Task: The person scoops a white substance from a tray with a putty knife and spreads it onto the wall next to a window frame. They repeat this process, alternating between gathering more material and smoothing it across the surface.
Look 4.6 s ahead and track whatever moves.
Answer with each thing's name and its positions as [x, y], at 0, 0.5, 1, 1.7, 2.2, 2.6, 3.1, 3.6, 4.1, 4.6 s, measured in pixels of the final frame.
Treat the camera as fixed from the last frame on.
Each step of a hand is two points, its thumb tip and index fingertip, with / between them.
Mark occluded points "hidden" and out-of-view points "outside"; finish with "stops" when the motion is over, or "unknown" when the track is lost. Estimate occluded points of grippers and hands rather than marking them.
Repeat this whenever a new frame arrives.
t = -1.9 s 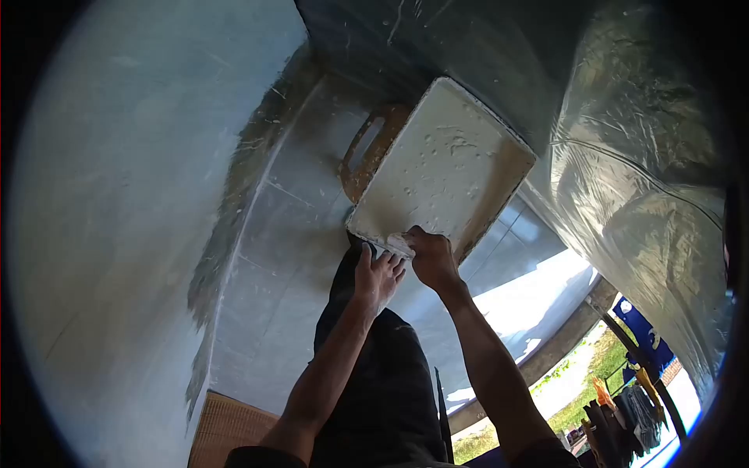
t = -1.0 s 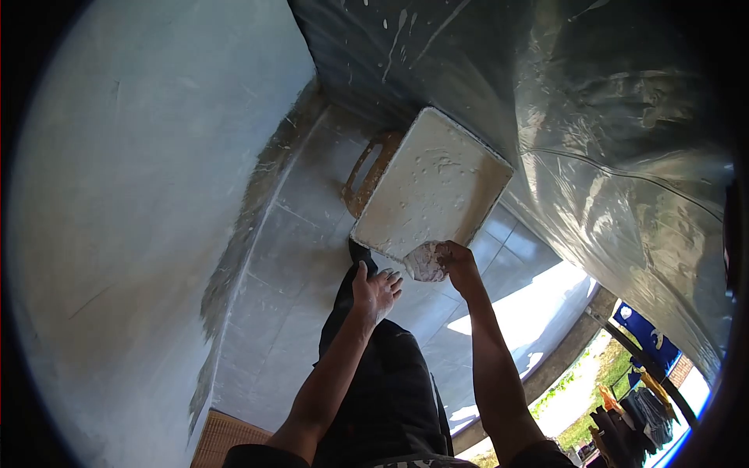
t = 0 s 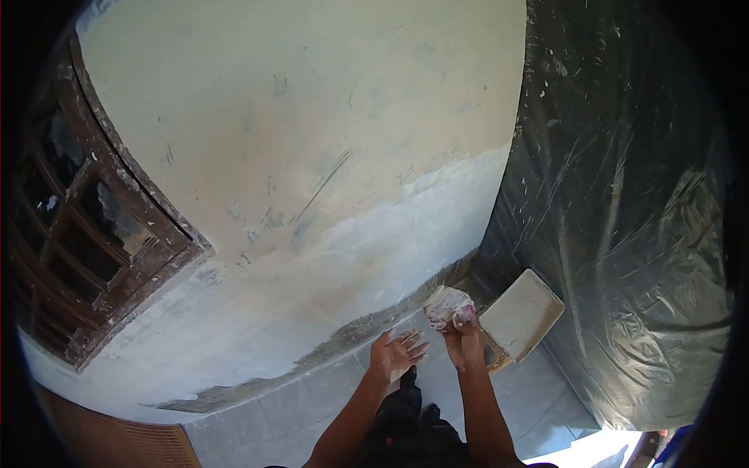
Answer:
plaster-covered putty knife: [448, 308] [370, 180] [288, 228] [316, 196] [338, 163] [259, 267] [300, 234] [266, 230] [247, 261] [251, 250]
left hand: [392, 328]/[417, 330] [300, 292]/[331, 291] [277, 280]/[302, 287] [276, 281]/[299, 286] [275, 279]/[298, 282] [274, 277]/[289, 275] [277, 283]/[299, 288] [272, 286]/[291, 293] [268, 292]/[286, 300] [261, 299]/[282, 306]
right hand: [453, 320]/[455, 297] [372, 196]/[374, 177] [290, 244]/[285, 224] [314, 219]/[312, 196] [333, 193]/[331, 168] [269, 282]/[262, 267] [296, 255]/[293, 236] [264, 254]/[259, 235] [254, 270]/[263, 253] [249, 260]/[253, 243]

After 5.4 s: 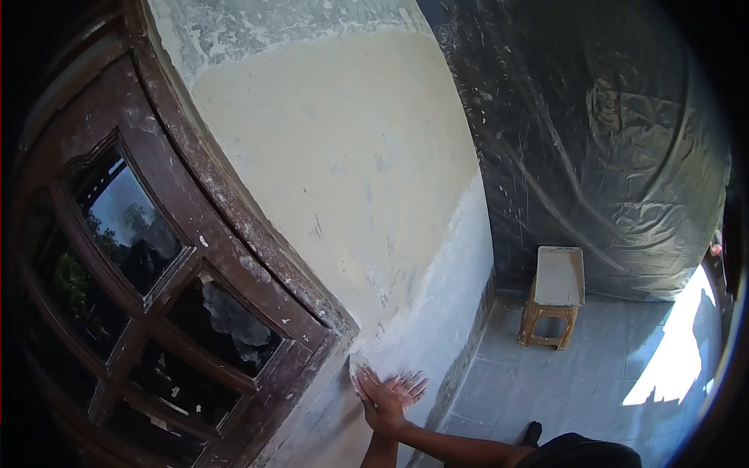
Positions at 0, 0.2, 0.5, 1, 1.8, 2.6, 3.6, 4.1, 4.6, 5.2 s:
plaster-covered putty knife: [359, 373] [427, 370] [532, 313] [583, 289] [567, 291] [558, 297] [584, 272] [554, 263] [458, 310] [380, 334]
left hand: [399, 369]/[411, 361] [438, 362]/[447, 354] [510, 336]/[522, 331] [538, 308]/[545, 312] [545, 306]/[555, 314] unknown
right hand: [366, 389]/[364, 370] [437, 376]/[433, 364] [538, 319]/[533, 311] [586, 290]/[585, 283] [574, 288]/[568, 286] [564, 293]/[558, 293] [590, 270]/[581, 269] [564, 263]/[552, 256] [469, 311]/[458, 302] [394, 343]/[376, 331]

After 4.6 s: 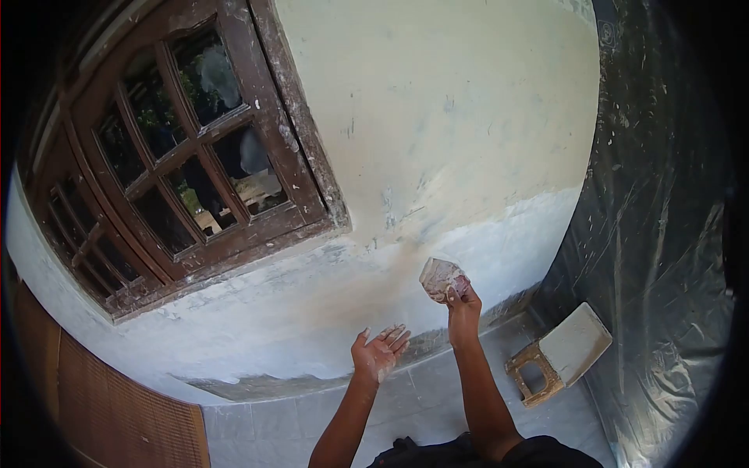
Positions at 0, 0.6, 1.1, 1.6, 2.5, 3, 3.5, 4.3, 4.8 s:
plaster-covered putty knife: [442, 280] [366, 247] [352, 254] [352, 257] [422, 223] [391, 216] [391, 251] [413, 229] [410, 233]
left hand: [368, 327]/[397, 325] [346, 291]/[372, 297] [353, 285]/[373, 293] [347, 287]/[364, 300] [348, 284]/[367, 298] [349, 284]/[367, 295] [349, 284]/[366, 291] [354, 290]/[371, 299] [351, 294]/[368, 304]
right hand: [450, 289]/[449, 274] [373, 263]/[363, 242] [352, 275]/[346, 253] [350, 271]/[354, 252] [409, 240]/[421, 221] [381, 237]/[384, 217] [387, 265]/[392, 247] [405, 248]/[412, 229] [399, 255]/[405, 235]

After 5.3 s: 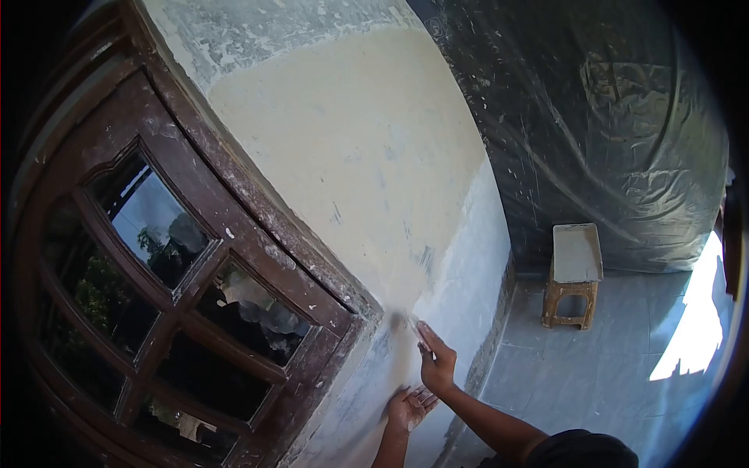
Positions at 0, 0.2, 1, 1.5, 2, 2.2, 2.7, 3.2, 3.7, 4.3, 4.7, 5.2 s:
plaster-covered putty knife: [419, 333] [396, 336] [519, 338] [603, 286] [609, 260] [601, 255] [579, 269] [571, 273] [569, 276] [586, 257] [583, 229] [572, 258]
left hand: [406, 389]/[423, 385] [403, 397]/[420, 395] [478, 374]/[495, 371] [560, 311]/[566, 308] [566, 281]/[575, 284] [567, 279]/[575, 286] [563, 283]/[569, 291] [562, 285]/[568, 284] [560, 283]/[569, 287] [556, 279]/[564, 287] [555, 250]/[565, 250] [546, 290]/[554, 287]
right hand: [421, 350]/[416, 332] [397, 349]/[396, 329] [521, 344]/[519, 334] [607, 292]/[604, 283] [613, 262]/[609, 258] [607, 255]/[604, 253] [582, 269]/[578, 268] [576, 270]/[570, 270] [574, 272]/[568, 272] [590, 251]/[584, 255] [589, 227]/[582, 227] [577, 259]/[569, 253]

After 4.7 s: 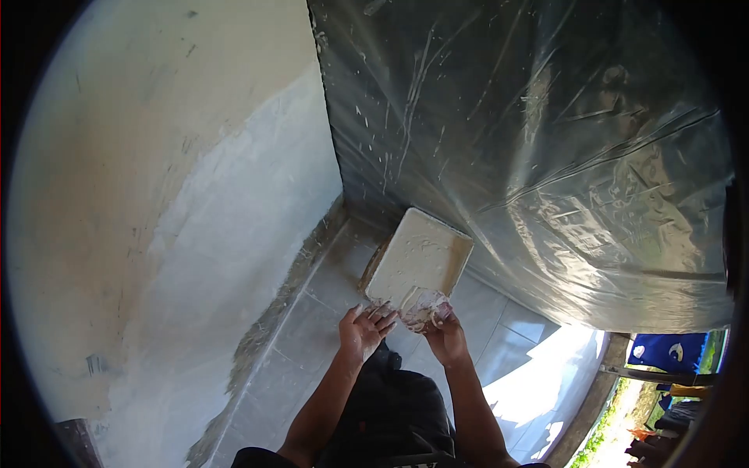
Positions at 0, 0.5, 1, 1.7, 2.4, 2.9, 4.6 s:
plaster-covered putty knife: [424, 309] [347, 388] [182, 410] [115, 403] [110, 371] [127, 379] [111, 400]
left hand: [358, 304]/[382, 302] [298, 380]/[322, 369] [189, 420]/[206, 402] [143, 389]/[156, 373] [161, 386]/[178, 382] [157, 386]/[174, 382] [156, 391]/[172, 387]
right hand: [433, 319]/[426, 298] [352, 396]/[348, 372] [188, 416]/[178, 400] [129, 407]/[111, 403] [122, 380]/[106, 376] [133, 386]/[123, 383] [117, 399]/[107, 404]

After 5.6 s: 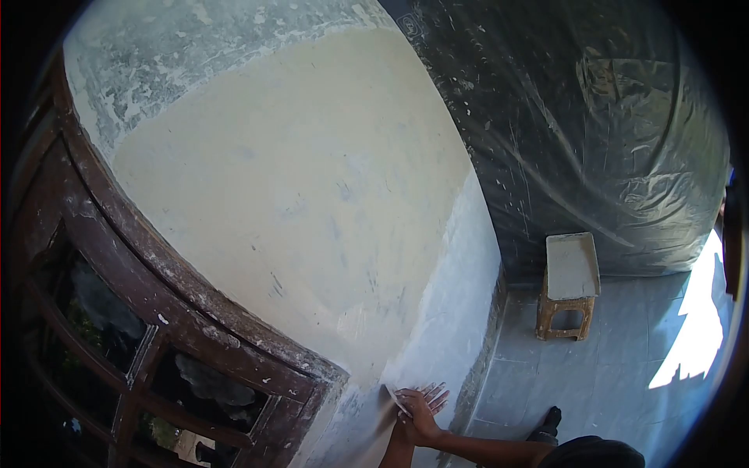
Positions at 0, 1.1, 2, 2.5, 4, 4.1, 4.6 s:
plaster-covered putty knife: [398, 400] [480, 343] [615, 287] [599, 282] [588, 291] stops
left hand: [413, 385]/[428, 380] [460, 376]/[477, 372] [578, 307]/[586, 308] [577, 301]/[579, 312] [582, 301]/[584, 301] stops
right hand: [404, 413]/[400, 399] [493, 341]/[482, 330] [618, 292]/[611, 286] [604, 287]/[597, 288] [592, 286]/[586, 286] stops

